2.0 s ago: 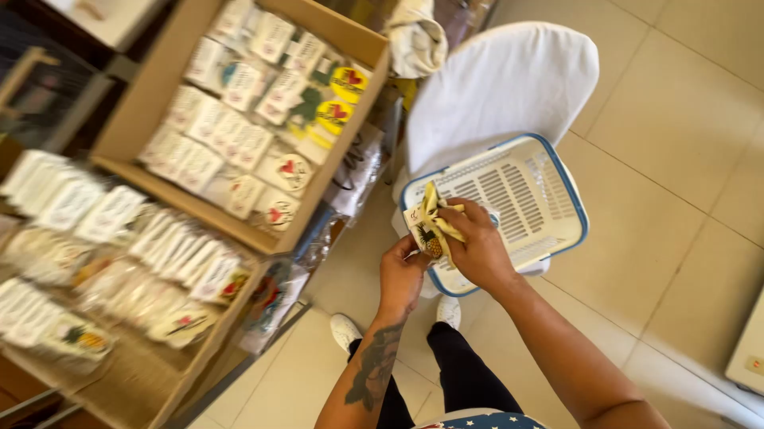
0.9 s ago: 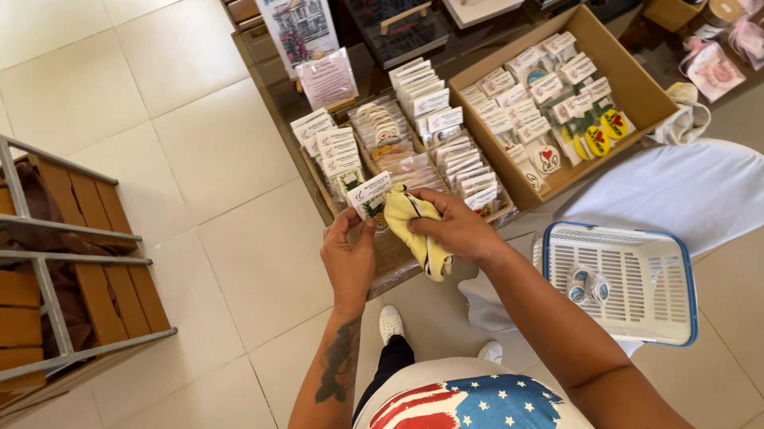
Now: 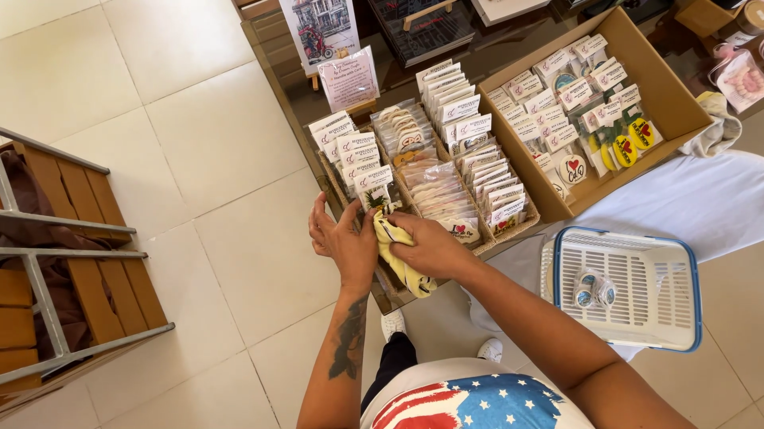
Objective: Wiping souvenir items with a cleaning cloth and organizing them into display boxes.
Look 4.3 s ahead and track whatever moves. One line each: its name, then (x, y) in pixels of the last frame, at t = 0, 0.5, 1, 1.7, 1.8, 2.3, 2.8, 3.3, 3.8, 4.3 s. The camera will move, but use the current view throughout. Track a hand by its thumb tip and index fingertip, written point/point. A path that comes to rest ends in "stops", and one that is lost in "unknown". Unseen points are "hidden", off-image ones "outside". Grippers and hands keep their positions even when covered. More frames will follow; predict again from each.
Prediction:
yellow cleaning cloth: (401, 254) (402, 256) (425, 240) (556, 251) (585, 257) (607, 280) (595, 274) (591, 272) (594, 276) (603, 274)
round blue souvenir in clear bag: (584, 298) (584, 298) (584, 298) (584, 298) (584, 298) (584, 298) (584, 298) (545, 256) (553, 251) (583, 245)
left hand: (375, 211)/(363, 205) (378, 218)/(355, 202) (415, 231)/(412, 215) (563, 260)/(564, 236) (593, 265)/(593, 243) (608, 277)/(609, 265) (584, 260)/(578, 254) (558, 259)/(550, 254) (560, 253)/(556, 251) (580, 235)/(577, 232)
right hand: (393, 250)/(381, 222) (392, 252)/(383, 227) (414, 236)/(405, 214) (547, 243)/(545, 223) (574, 248)/(575, 228) (602, 277)/(604, 266) (598, 272)/(601, 264) (594, 271)/(597, 263) (596, 274)/(599, 267) (607, 272)/(610, 265)

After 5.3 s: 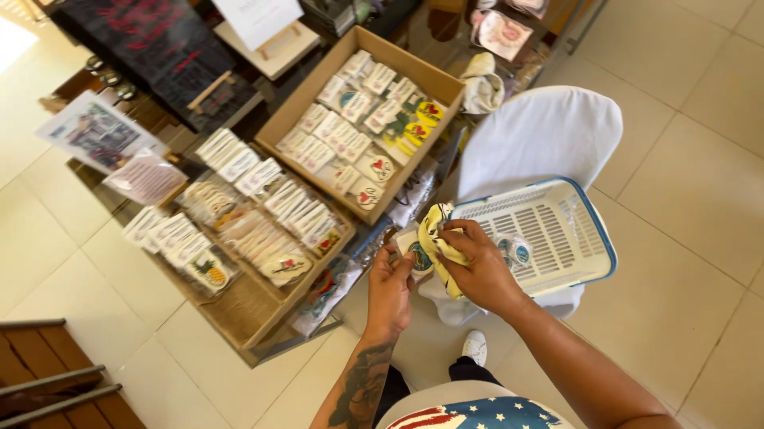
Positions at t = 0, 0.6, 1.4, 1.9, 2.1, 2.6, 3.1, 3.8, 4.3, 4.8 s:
yellow cleaning cloth: (443, 244) (305, 298) (283, 308) (272, 318) (261, 315) (248, 319) (250, 318) (238, 312) (310, 287) (490, 259)
round blue souvenir in clear bag: (418, 255) (295, 282) (216, 303) (237, 291) (241, 290) (236, 290) (236, 282) stops
left hand: (408, 255)/(402, 248) (290, 292)/(293, 278) (212, 318)/(205, 305) (231, 299)/(223, 293) (233, 297)/(225, 292) (242, 298)/(225, 293) (241, 302)/(203, 289) (217, 315)/(206, 299) (288, 285)/(282, 269) (480, 251)/(481, 237)
right hand: (437, 258)/(435, 238) (309, 306)/(295, 287) (283, 304)/(266, 283) (266, 319)/(252, 301) (255, 316)/(245, 298) (240, 319)/(232, 301) (244, 317)/(234, 299) (237, 315)/(229, 297) (301, 287)/(299, 270) (483, 255)/(487, 242)

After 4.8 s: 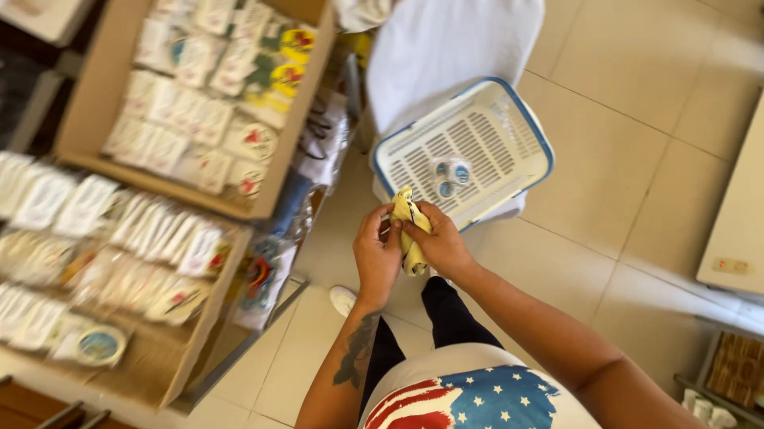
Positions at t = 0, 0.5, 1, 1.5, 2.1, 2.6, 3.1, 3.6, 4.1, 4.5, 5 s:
yellow cleaning cloth: (409, 228) (449, 190) (447, 174) (446, 175) (447, 171) (450, 154) (441, 180) (281, 296) (107, 396) (128, 403) (141, 394)
round blue souvenir in clear bag: (445, 189) (445, 189) (445, 189) (422, 163) (426, 152) (437, 149) (403, 172) (222, 319) (95, 402) (108, 378) (112, 371)
left hand: (397, 222)/(394, 206) (434, 183)/(435, 179) (425, 165)/(418, 160) (424, 166)/(417, 163) (422, 160)/(420, 161) (427, 159)/(423, 154) (387, 184)/(380, 174) (216, 340)/(196, 324) (106, 403)/(100, 398) (117, 380)/(106, 386) (115, 390)/(54, 401)
right hand: (401, 224)/(404, 206) (449, 189)/(451, 175) (449, 171)/(449, 161) (446, 171)/(447, 161) (447, 168)/(447, 158) (449, 156)/(450, 146) (443, 177)/(425, 160) (252, 304)/(247, 288) (103, 409)/(78, 401) (140, 412)/(113, 417) (148, 402)/(129, 402)

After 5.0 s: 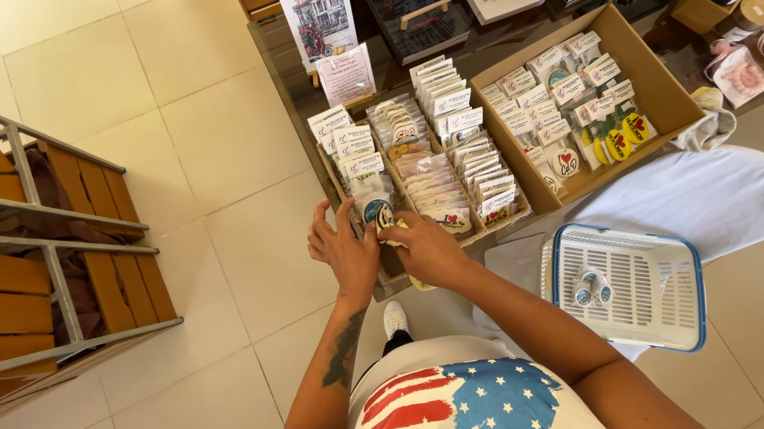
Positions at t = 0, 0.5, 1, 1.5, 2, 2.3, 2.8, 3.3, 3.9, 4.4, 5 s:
yellow cleaning cloth: (399, 238) (443, 220) (574, 257) (621, 284) (604, 282) (596, 279) (599, 278) (597, 276) (635, 272) (615, 250) (439, 233)
round blue souvenir in clear bag: (583, 297) (583, 297) (583, 297) (583, 297) (583, 297) (551, 260) (559, 252) (564, 249) (605, 246) (588, 234) (389, 235)
left hand: (376, 224)/(352, 201) (428, 229)/(424, 207) (561, 253)/(562, 233) (612, 277)/(617, 263) (573, 270)/(570, 263) (555, 263)/(552, 259) (555, 257)/(552, 255) (559, 253)/(554, 249) (594, 252)/(586, 241) (569, 242)/(555, 218) (382, 237)/(371, 231)
right hand: (401, 247)/(384, 238) (434, 229)/(442, 192) (564, 255)/(574, 237) (614, 285)/(620, 272) (602, 284)/(609, 275) (596, 281)/(602, 271) (599, 280)/(604, 271) (599, 276)/(604, 269) (635, 269)/(628, 252) (596, 242)/(594, 240) (426, 246)/(423, 244)

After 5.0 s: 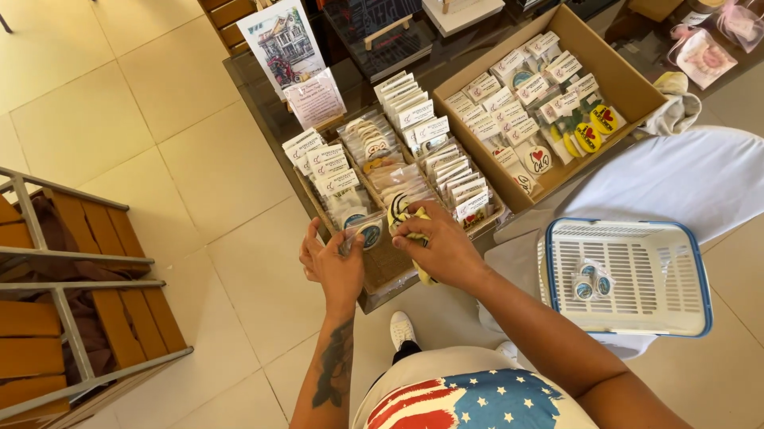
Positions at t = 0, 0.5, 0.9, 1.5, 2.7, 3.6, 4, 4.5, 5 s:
yellow cleaning cloth: (408, 226) (379, 241) (375, 242) (417, 242) (596, 283) (588, 263) (591, 262) (595, 255) (602, 253)
round blue souvenir in clear bag: (368, 235) (355, 236) (352, 232) (353, 222) stops
round blue souvenir in clear bag: (603, 285) (603, 285) (603, 285) (603, 285) (603, 285) (611, 229) (607, 233) (632, 217) (618, 224)
left hand: (362, 238)/(352, 234) (363, 244)/(343, 231) (361, 246)/(343, 224) (405, 243)/(399, 224) (587, 274)/(589, 262) (565, 242)/(565, 235) (564, 243)/(564, 240) (586, 232)/(585, 234) (570, 234)/(566, 235)
right hand: (396, 240)/(395, 239) (378, 261)/(371, 258) (380, 255)/(361, 241) (408, 251)/(405, 225) (589, 286)/(594, 273) (592, 263)/(593, 256) (595, 263)/(594, 256) (600, 258)/(600, 249) (606, 254)/(598, 237)

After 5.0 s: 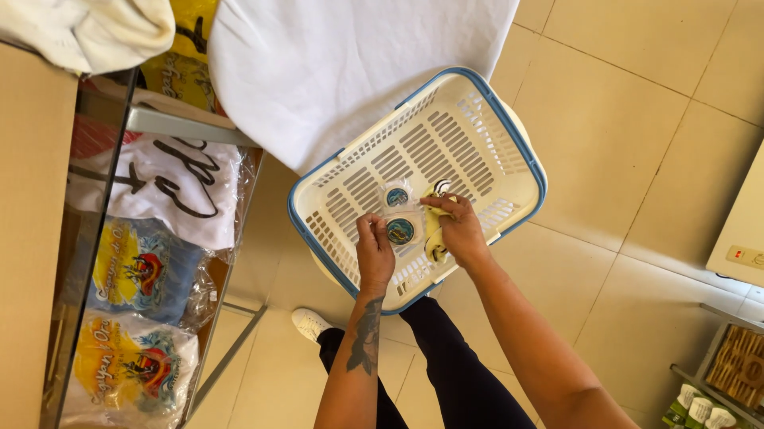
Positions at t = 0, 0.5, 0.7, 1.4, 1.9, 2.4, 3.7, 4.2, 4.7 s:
yellow cleaning cloth: (437, 222) (431, 226) (434, 223) (426, 213) (392, 231) (350, 315) outside outside outside
round blue souvenir in clear bag: (400, 230) (394, 225) (376, 226) (374, 225) (378, 233) hidden outside outside outside
left hand: (381, 222)/(380, 221) (373, 224)/(373, 226) (357, 224)/(358, 226) (369, 226)/(359, 215) (375, 238)/(367, 218) (358, 300)/(340, 272) outside outside outside
right hand: (442, 219)/(423, 199) (419, 212)/(421, 216) (424, 209)/(426, 214) (424, 222)/(427, 182) (395, 241)/(385, 219) (365, 325)/(342, 307) outside outside outside

